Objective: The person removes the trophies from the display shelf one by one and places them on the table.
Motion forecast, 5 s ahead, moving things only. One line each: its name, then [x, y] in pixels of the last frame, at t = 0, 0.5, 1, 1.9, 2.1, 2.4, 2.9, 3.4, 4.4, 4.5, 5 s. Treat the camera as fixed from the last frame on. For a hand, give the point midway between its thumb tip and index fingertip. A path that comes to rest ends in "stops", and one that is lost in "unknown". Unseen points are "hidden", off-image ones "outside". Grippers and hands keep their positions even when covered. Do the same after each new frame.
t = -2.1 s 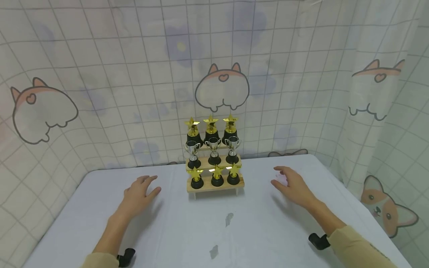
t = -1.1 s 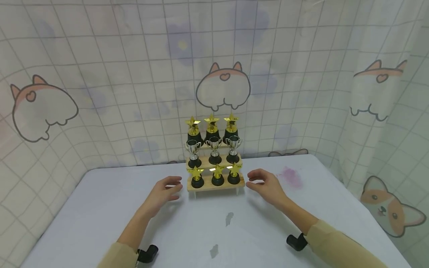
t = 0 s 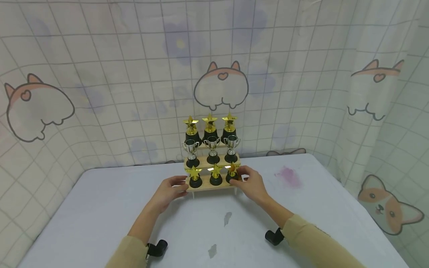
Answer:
small gold star trophy: [232, 173] [233, 174] [235, 173] [234, 182] [231, 186] [226, 193] [215, 200] [209, 205] [206, 209] [205, 209] [200, 207]
right hand: [231, 174] [231, 176] [234, 175] [231, 183] [229, 188] [224, 193] [214, 199] [208, 204] [206, 207] [206, 208] [201, 205]

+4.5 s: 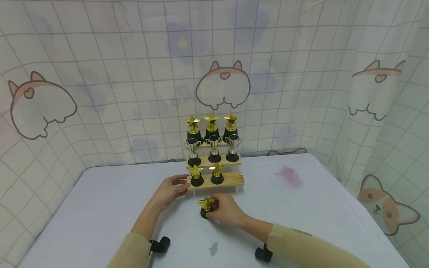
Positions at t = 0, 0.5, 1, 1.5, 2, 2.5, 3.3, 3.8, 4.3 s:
small gold star trophy: [206, 208] [201, 205] stops
right hand: [207, 206] [202, 204] [199, 202] [205, 202] [215, 191] [222, 174] [218, 174] stops

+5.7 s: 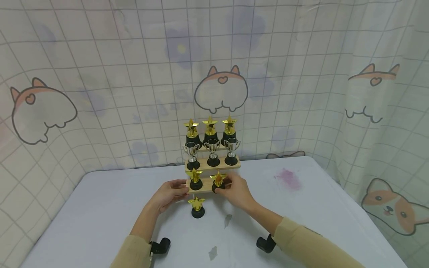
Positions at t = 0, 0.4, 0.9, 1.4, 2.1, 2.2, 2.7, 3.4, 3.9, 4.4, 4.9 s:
small gold star trophy: [219, 182] [219, 189] [218, 198] [218, 203] [217, 205] stops
right hand: [218, 184] [218, 189] [217, 198] [217, 204] [215, 204] [215, 204] [215, 204] [219, 202] [225, 188] [216, 181] [207, 179]

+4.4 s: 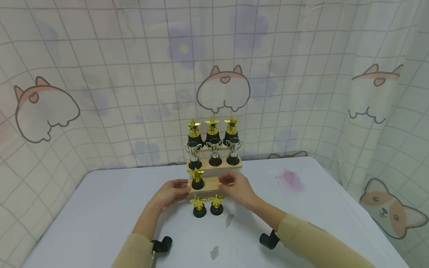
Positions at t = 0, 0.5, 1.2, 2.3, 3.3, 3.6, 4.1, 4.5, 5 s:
small gold star trophy: [197, 179] [197, 179] [197, 179] [198, 180] [204, 179] [208, 180] [217, 181] [224, 184] [233, 186]
right hand: [218, 181] [208, 178] [201, 178] [198, 180] [204, 178] [208, 179] [217, 181] [223, 182] [232, 185]

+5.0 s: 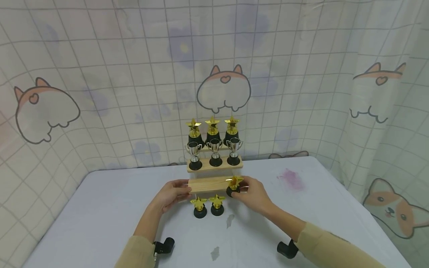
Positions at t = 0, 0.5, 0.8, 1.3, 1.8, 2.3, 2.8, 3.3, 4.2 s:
small gold star trophy: [234, 186] [236, 194] [236, 197] [237, 202] stops
right hand: [232, 185] [235, 193] [235, 197] [235, 200] [234, 202] [233, 201] [237, 200] [247, 179] [236, 154]

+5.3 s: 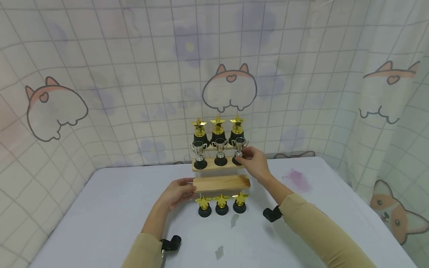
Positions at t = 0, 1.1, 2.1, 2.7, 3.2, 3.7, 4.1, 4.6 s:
silver cup trophy: [239, 151] [242, 152] [248, 163] [247, 173] [243, 181] [234, 192] [229, 202] [219, 211]
right hand: [237, 154] [240, 155] [245, 166] [244, 176] [240, 184] [231, 194] [226, 204] [218, 212]

